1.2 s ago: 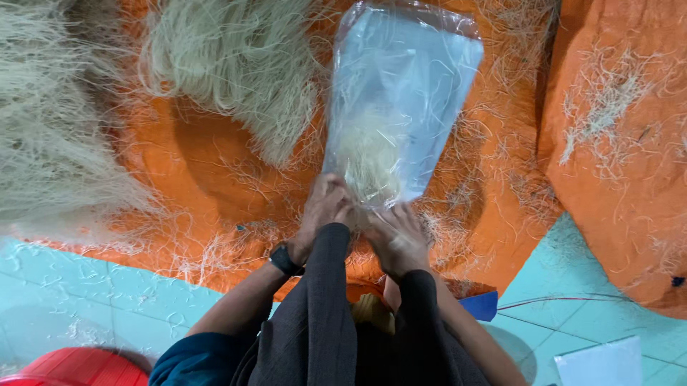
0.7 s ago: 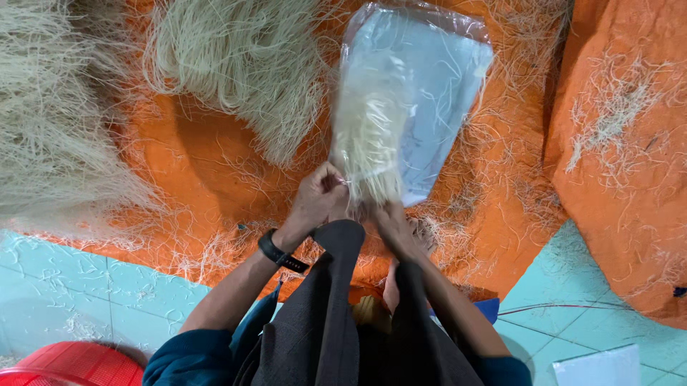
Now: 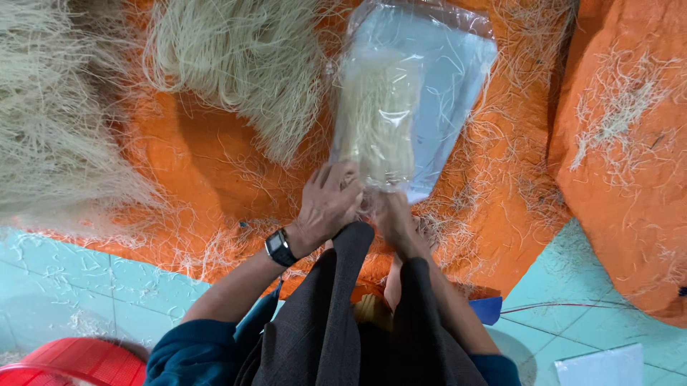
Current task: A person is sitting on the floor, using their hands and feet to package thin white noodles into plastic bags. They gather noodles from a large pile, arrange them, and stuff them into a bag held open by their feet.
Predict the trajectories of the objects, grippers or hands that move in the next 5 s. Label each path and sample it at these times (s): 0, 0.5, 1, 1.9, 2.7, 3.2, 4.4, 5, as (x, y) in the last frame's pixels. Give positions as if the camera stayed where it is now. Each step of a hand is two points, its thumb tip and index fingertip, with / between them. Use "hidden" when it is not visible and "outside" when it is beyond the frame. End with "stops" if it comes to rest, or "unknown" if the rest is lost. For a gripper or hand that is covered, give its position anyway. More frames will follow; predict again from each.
clear plastic bag: (376, 123) (376, 122) (388, 119) (422, 171) (425, 155) (418, 136) (423, 131) (422, 138)
bundle of long white noodles: (377, 120) (376, 109) (388, 113) (421, 173) (423, 162) (411, 139) (422, 127) (421, 140)
left hand: (359, 192)/(353, 194) (363, 210)/(359, 208) (372, 163)/(371, 125) (415, 152)/(436, 99) (388, 136)/(420, 110) (397, 211)/(412, 172) (393, 171)/(413, 164) (379, 181)/(390, 170)
right hand: (360, 179)/(376, 171) (369, 198)/(391, 184) (397, 162)/(427, 128) (435, 160)/(451, 120) (460, 151)/(465, 145) (459, 145)/(482, 118) (437, 177)/(438, 172) (416, 227)/(435, 194)

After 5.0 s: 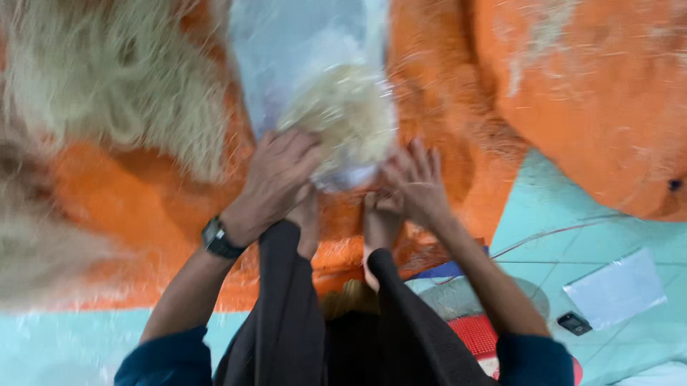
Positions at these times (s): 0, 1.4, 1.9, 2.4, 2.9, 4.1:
clear plastic bag: (339, 116) (335, 117) (337, 114) (340, 114) (345, 113) (416, 108)
bundle of long white noodles: (339, 118) (334, 123) (336, 120) (340, 119) (345, 116) (420, 112)
clump of broken noodle scraps: (547, 30) (627, 24) (571, 9) (536, 57) (538, 70) (619, 134)
left hand: (313, 172)/(315, 159) (314, 171)/(333, 147) (312, 167)/(338, 145) (320, 162)/(344, 141) (321, 163)/(347, 142) (400, 152)/(419, 136)
right hand: (378, 203)/(385, 165) outside outside (551, 15)/(567, 5) (482, 49)/outside (602, 135)/(593, 134)

